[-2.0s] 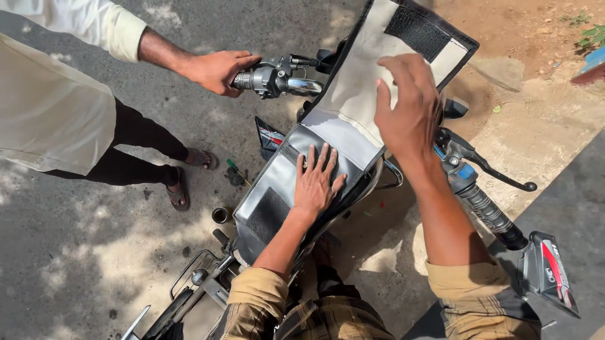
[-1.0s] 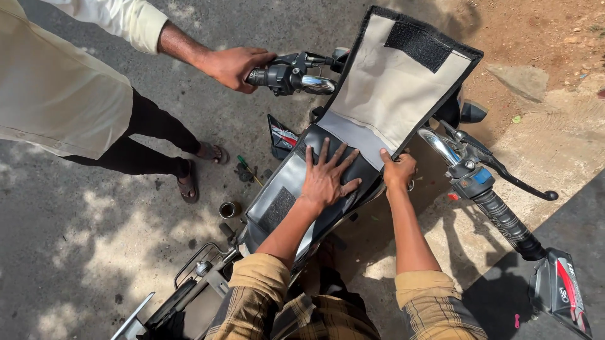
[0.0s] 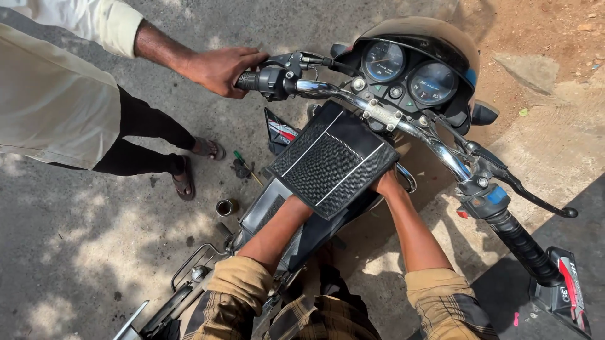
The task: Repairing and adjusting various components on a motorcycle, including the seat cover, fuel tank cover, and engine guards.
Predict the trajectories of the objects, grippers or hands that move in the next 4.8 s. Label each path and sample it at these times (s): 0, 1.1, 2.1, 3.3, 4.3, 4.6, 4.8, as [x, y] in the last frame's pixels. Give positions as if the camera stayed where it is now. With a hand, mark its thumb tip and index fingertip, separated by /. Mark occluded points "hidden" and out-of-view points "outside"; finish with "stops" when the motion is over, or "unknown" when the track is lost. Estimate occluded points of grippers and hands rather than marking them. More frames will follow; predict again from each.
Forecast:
black fuel tank cover with straps: [321, 175] [354, 181] [358, 180] [307, 173] [303, 184] [313, 181] [304, 179]
left hand: [356, 189]/[356, 176] [226, 277]/[220, 258] [255, 248]/[247, 248] [248, 223]/[227, 228] [229, 248]/[223, 245] [228, 254]/[224, 248] [226, 252]/[222, 247]
right hand: [360, 170]/[368, 154] [364, 158]/[371, 144] [386, 153]/[387, 152] [353, 142]/[355, 130] [304, 217]/[310, 213] [288, 248]/[292, 260] [235, 254]/[234, 263]

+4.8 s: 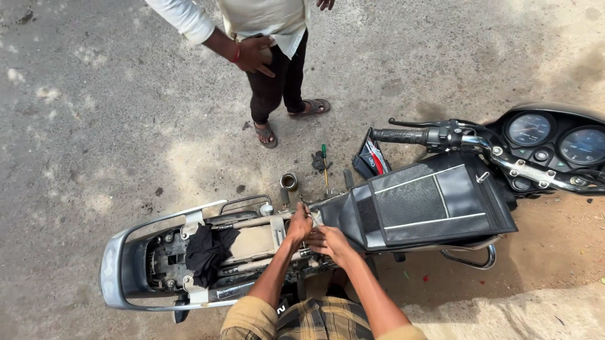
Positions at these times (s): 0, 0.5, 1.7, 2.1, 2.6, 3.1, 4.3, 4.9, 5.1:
black fuel tank cover with straps: [418, 206] [429, 227] [431, 218] [429, 216] [427, 219] [431, 214] stops
left hand: [307, 219]/[306, 213] [304, 235]/[306, 214] [308, 214]/[312, 209] [306, 211]/[312, 208] [306, 211]/[312, 207] [308, 209]/[312, 207] [305, 207]/[310, 204] [312, 209]/[311, 211] [310, 210]/[310, 213]
right hand: [320, 225]/[312, 232] [323, 230]/[318, 232] [310, 228]/[314, 217] [313, 213]/[316, 216] [305, 217]/[310, 225] [313, 210]/[316, 218] [313, 212]/[314, 209] [308, 214]/[314, 213] [311, 213]/[314, 214]

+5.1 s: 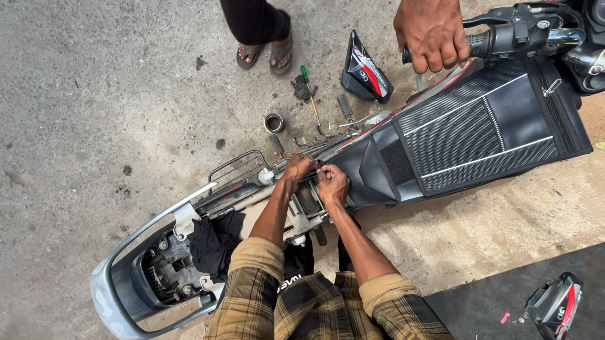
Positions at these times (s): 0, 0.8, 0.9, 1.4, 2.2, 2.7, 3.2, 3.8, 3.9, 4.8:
black fuel tank cover with straps: [463, 134] [463, 140] [465, 138] [465, 141] [457, 150] [465, 151] [463, 148] [505, 157] [490, 151] [479, 148]
left hand: [314, 164]/[314, 167] [327, 169]/[320, 170] [330, 170]/[326, 163] [333, 163]/[328, 162] [315, 177]/[313, 174] [341, 179]/[335, 179] [342, 174]/[333, 165] [478, 170]/[466, 144] [535, 154]/[524, 128] [517, 136]/[484, 117]
right hand: [318, 170]/[323, 170] [321, 178]/[324, 183] [322, 182]/[323, 187] [321, 191]/[321, 196] [323, 190]/[325, 202] [329, 201]/[335, 201] [335, 209]/[337, 209] [594, 163]/[588, 154] [568, 136]/[563, 129] [530, 118]/[530, 119]

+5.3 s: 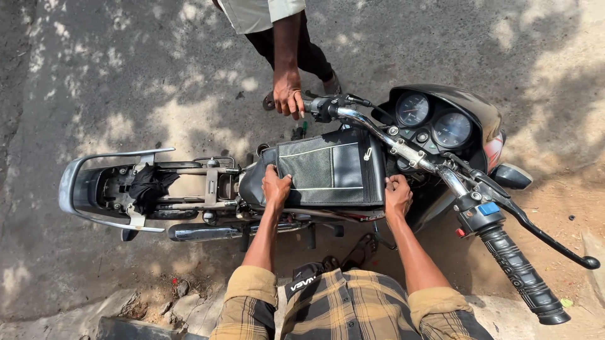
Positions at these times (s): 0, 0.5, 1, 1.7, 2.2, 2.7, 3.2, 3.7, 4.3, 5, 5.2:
black fuel tank cover with straps: [320, 173] [321, 178] [321, 167] [324, 180] [311, 175] [304, 177] [312, 182] [313, 186] [312, 182] [297, 176] [292, 170]
left hand: [294, 174]/[276, 171] [308, 171]/[303, 173] [389, 178]/[388, 156] [267, 185]/[264, 184] [349, 196]/[352, 174] [372, 144]/[373, 129] [369, 137]/[361, 126] [378, 175]/[379, 155] [371, 212]/[366, 202] [375, 230]/[380, 223] [386, 226]/[384, 211]
right hand: [387, 178]/[390, 183] [391, 179]/[394, 184] [389, 183]/[392, 185] [393, 181]/[397, 183] [384, 180]/[390, 182] [374, 185]/[378, 188] [380, 190]/[384, 194] [395, 202]/[395, 200] [403, 200]/[400, 200] [394, 206]/[393, 209] [385, 203]/[384, 206]

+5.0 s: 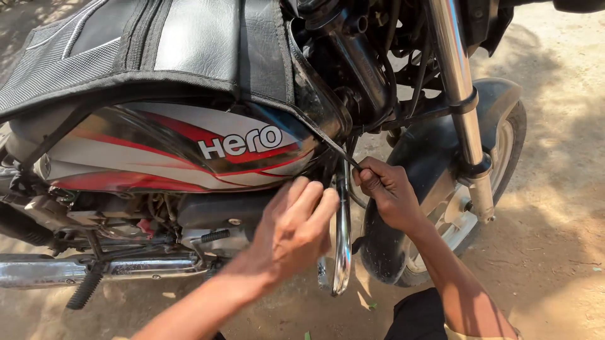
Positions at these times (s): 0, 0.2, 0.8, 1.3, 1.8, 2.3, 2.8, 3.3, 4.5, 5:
black fuel tank cover with straps: [151, 52] [146, 42] [145, 38] [169, 25] [162, 8] [161, 22] [162, 35] [167, 21] [165, 26] [159, 37]
left hand: [320, 215]/[330, 195] [346, 229]/[345, 201] [350, 171]/[361, 166] [329, 198]/[330, 178] [334, 184]/[334, 165] [310, 190]/[325, 160] [345, 193]/[342, 176] [343, 174]/[341, 171] [328, 172]/[337, 162] [326, 173]/[336, 165]
right hand: [363, 171]/[361, 186] [345, 169]/[344, 183] [359, 175]/[349, 182] [326, 200]/[329, 183] [342, 222]/[340, 218] [335, 189]/[340, 190] [334, 190]/[331, 178] [391, 153]/[380, 153] [337, 183]/[334, 173] [369, 185]/[363, 182]

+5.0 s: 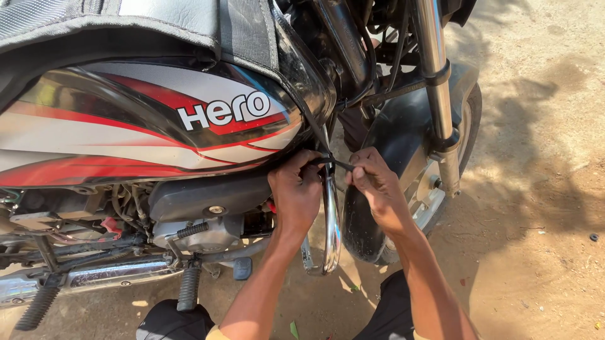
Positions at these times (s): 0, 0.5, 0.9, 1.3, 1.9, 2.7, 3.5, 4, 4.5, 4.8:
black fuel tank cover with straps: [137, 24] [135, 33] outside outside [146, 4] [156, 26] [106, 4] [111, 11] [110, 15] [121, 25]
left hand: [310, 166]/[320, 157] [328, 169]/[328, 165] [323, 174]/[325, 165] [322, 168]/[328, 168] [321, 160]/[334, 165] [341, 180]/[336, 165] [329, 166]/[336, 166] [345, 163]/[341, 157] [336, 161]/[334, 151] [336, 161]/[331, 151]
right hand: [352, 176]/[346, 174] [352, 185]/[341, 204] [341, 165]/[341, 171] [320, 179]/[331, 178] [348, 165]/[356, 175] [336, 178]/[329, 185] [348, 141]/[353, 160] [335, 149]/[337, 153] [360, 152]/[347, 137] [348, 150]/[342, 140]

